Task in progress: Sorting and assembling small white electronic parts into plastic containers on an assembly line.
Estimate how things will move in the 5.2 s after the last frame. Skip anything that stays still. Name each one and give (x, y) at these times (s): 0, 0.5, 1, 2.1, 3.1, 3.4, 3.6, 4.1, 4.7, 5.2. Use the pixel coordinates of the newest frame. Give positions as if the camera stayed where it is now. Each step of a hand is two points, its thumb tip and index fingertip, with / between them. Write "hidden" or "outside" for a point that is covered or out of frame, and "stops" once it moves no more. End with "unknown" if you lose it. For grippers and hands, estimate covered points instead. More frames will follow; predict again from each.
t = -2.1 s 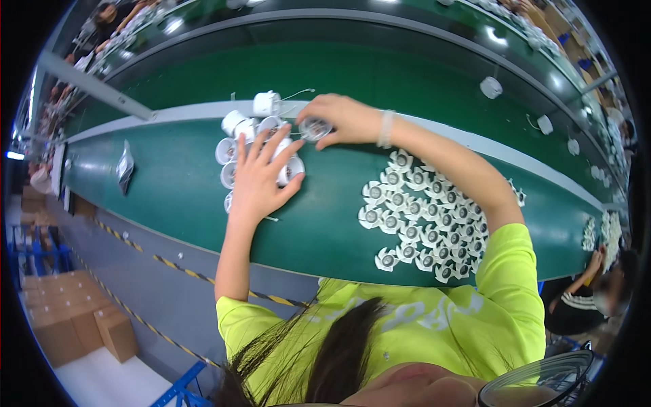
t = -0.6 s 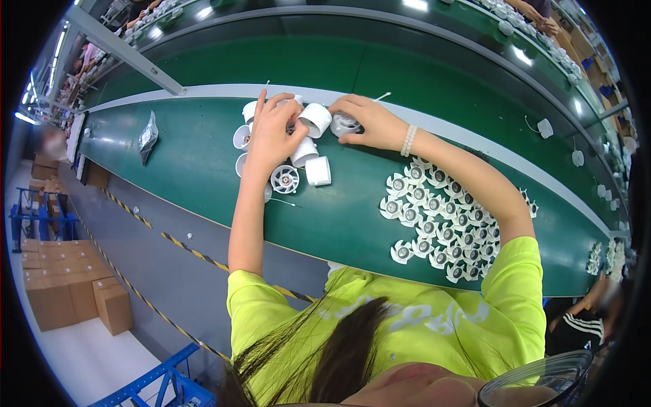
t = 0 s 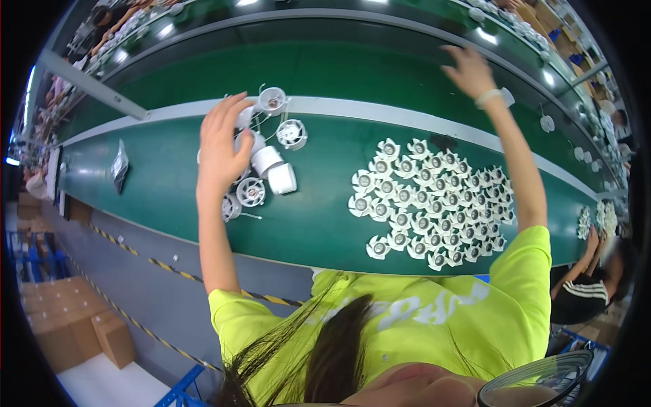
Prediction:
white fan housing with wire: (292, 133) (292, 133) (281, 147) (275, 149) stops
white fan housing with wire: (272, 100) (264, 120) (266, 128) (259, 129) stops
white fan housing with wire: (506, 98) (462, 72) (300, 130) stops
left hand: (254, 129)/(256, 103) (272, 120)/(269, 107) (274, 140)/(274, 115) (403, 249)/(423, 205) (422, 201)/(433, 171) (423, 167)/(427, 153) (421, 146)/(422, 141) (420, 145)/(418, 142) (416, 152)/(418, 149) (426, 169)/(428, 165)
right hand: (452, 70)/(448, 49) (455, 78)/(453, 64) (308, 129)/(310, 116) (459, 136)/(458, 131) (452, 166)/(451, 161) (451, 166)/(450, 161) (450, 169)/(449, 163) (446, 165)/(446, 161) (457, 159)/(457, 157) (460, 166)/(461, 162)

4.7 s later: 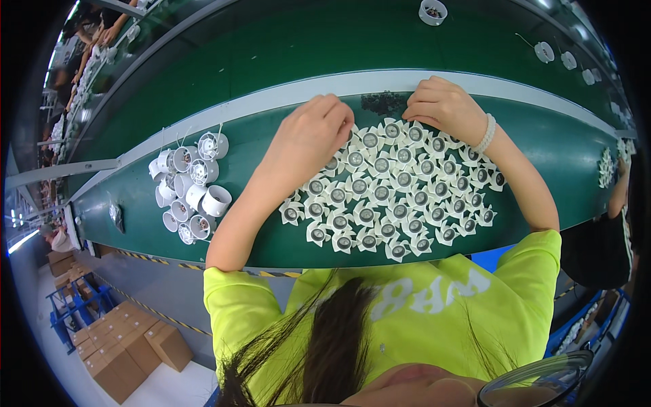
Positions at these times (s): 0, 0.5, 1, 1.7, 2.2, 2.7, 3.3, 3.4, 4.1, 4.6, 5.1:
white fan housing with wire: (432, 11) (432, 11) (432, 11) (432, 11) (432, 11) (432, 11) (432, 11) (432, 11) (432, 11) (432, 11) (243, 29)
white fan housing with wire: (544, 52) (544, 52) (544, 52) (544, 52) (544, 52) (544, 52) (544, 52) (544, 52) (544, 52) (544, 52) (395, 24)
white fan impeller: hidden hidden hidden hidden (343, 133) (343, 133) (310, 143) (311, 143) (316, 140) (306, 132) (293, 128)
white fan impeller: hidden hidden hidden hidden (368, 134) (368, 134) (343, 132) (343, 131) (345, 129) (335, 113) (331, 105)
left hand: (343, 125)/(343, 122) (364, 141)/(364, 137) (360, 145)/(364, 137) (366, 142)/(372, 136) (349, 108)/(352, 101) (358, 94)/(357, 90) (309, 118)/(307, 116) (302, 134)/(300, 132) (304, 151)/(307, 141) (294, 136)/(298, 126) (248, 47)/(260, 23)
right hand: (413, 113)/(412, 111) (418, 122)/(415, 118) (423, 133)/(419, 128) (419, 119)/(418, 115) (408, 108)/(406, 104) (408, 108)/(408, 104) (351, 126)/(352, 122) (350, 125)/(351, 122) (353, 129)/(352, 126) (342, 110)/(337, 105) (401, 33)/(393, 16)

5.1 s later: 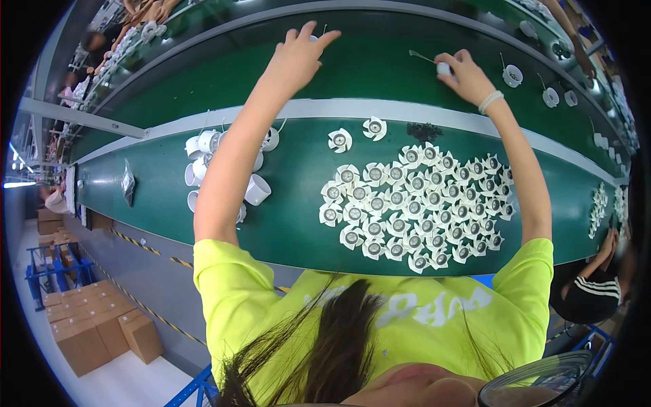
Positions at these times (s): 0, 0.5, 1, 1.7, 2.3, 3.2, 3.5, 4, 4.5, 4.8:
white fan housing with wire: (313, 41) (309, 55) (347, 136) (260, 60) stops
white fan housing with wire: (445, 69) (378, 123) (320, 73) stops
white fan housing with wire: (512, 75) (512, 75) (512, 75) (444, 109) (389, 129) (381, 114) (359, 73) (350, 68) stops
white fan housing with wire: (550, 97) (550, 97) (550, 97) (550, 97) (550, 97) (461, 148) (447, 150) (448, 151) (452, 155) (417, 110)
white fan housing with wire: (571, 98) (571, 98) (571, 98) (571, 98) (571, 98) (571, 98) (571, 98) (571, 98) (515, 69) (499, 81)
left hand: (312, 58)/(329, 40) (312, 75)/(310, 53) (334, 157)/(337, 132) (376, 158)/(406, 147) (363, 141)/(370, 115) (348, 124)/(367, 100) (355, 105)/(367, 81) (413, 158)/(427, 130) (414, 163)/(434, 138) (379, 124)/(391, 100)
right hand: (440, 77)/(437, 60) (379, 144)/(372, 120) (437, 74)/(426, 40) (437, 108)/(439, 95) (391, 125)/(392, 106) (443, 148)/(443, 129) (428, 164)/(433, 144) (442, 131)/(441, 110) (510, 70)/(503, 51) (489, 90)/(488, 67)

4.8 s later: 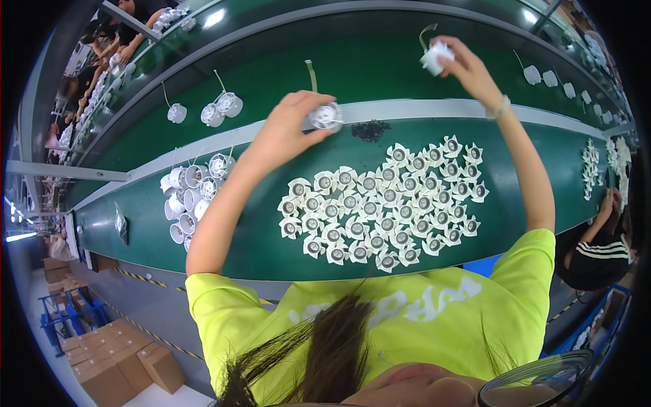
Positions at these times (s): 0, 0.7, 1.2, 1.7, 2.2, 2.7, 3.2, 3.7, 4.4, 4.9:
white fan housing with wire: (325, 117) (134, 163) stops
white fan housing with wire: (437, 58) (405, 129) (410, 98) (368, 84) stops
white fan impeller: hidden hidden hidden hidden hidden hidden hidden (349, 177) (328, 182) (330, 183)
left hand: (325, 131)/(333, 105) (342, 148)/(347, 136) (356, 164)/(361, 163) (340, 168)/(339, 164) (343, 178)/(343, 174) (341, 176)/(346, 173) (349, 155)/(361, 145) (345, 152)/(349, 147) (319, 182)/(322, 178) (321, 192)/(327, 185)
right hand: (441, 70)/(436, 46) (411, 150)/(404, 117) (412, 119)/(413, 91) (389, 144)/(386, 140) (377, 176)/(377, 171) (380, 188)/(377, 184) (379, 182)/(375, 180) (394, 138)/(387, 132) (376, 173)/(376, 169) (359, 200)/(354, 195)

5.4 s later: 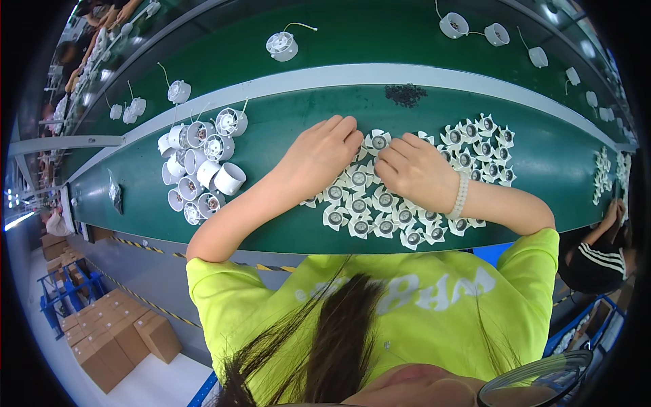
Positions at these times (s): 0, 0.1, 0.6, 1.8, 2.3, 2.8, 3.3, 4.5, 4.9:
white fan housing with wire: (454, 25) (454, 25) (454, 25) (308, 108) (279, 59) (193, 72) stops
white fan housing with wire: (496, 35) (496, 35) (496, 35) (411, 33) (331, 125) (343, 124) (219, 46) stops
white fan housing with wire: (538, 57) (538, 57) (538, 57) (538, 57) (538, 57) (475, 31) (391, 120) (290, 26) (290, 26)
white fan housing with wire: (573, 75) (573, 75) (573, 75) (573, 75) (573, 75) (573, 75) (573, 75) (393, 131) (384, 135)
white fan impeller: (345, 125) (343, 121) (331, 98) hidden hidden hidden hidden hidden hidden
white fan impeller: (378, 142) (376, 140) (380, 117) (380, 117) (380, 117) (380, 117) hidden hidden hidden
left hand: (350, 150)/(351, 146) (351, 150)/(351, 149) (324, 106)/(328, 99) (324, 116)/(337, 85) (320, 88)/(321, 53) (340, 133)/(356, 104) (353, 90)/(358, 52) (344, 130)/(359, 102) (369, 148)/(386, 118)
right hand: (389, 171)/(385, 165) (385, 166)/(380, 159) (412, 35)/(393, 21) (419, 49)/(414, 28) (363, 135)/(340, 101) (468, 39)/(463, 22) (393, 132)/(399, 114) (395, 143)/(383, 112) (413, 118)/(403, 101)

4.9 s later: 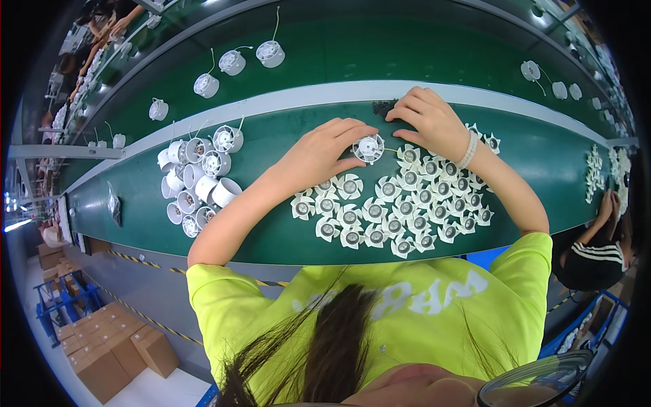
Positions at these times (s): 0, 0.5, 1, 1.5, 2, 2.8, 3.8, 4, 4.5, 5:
white fan housing with wire: (368, 148) (209, 87) stops
white fan impeller: (388, 188) (388, 188) (388, 188) (388, 188) (389, 188) hidden (368, 166) stops
white fan impeller: hidden hidden hidden hidden hidden (410, 177) (404, 173) (404, 175) (399, 172) (392, 168)
left hand: (359, 162)/(374, 133) (353, 123)/(366, 99) (370, 135)/(383, 119) (380, 137)/(384, 133) (380, 191)/(385, 185) (375, 186)/(383, 179) (373, 131)/(379, 122) (369, 126)/(370, 123) (346, 183)/(345, 178) (347, 187)/(348, 183)
right hand: (401, 131)/(390, 116) (397, 129)/(389, 121) (411, 143)/(411, 138) (415, 155)/(414, 152) (412, 155)/(410, 147) (409, 121)/(408, 119) (416, 177)/(411, 169) (417, 181)/(411, 174) (409, 174)/(404, 167) (400, 123)/(399, 120)

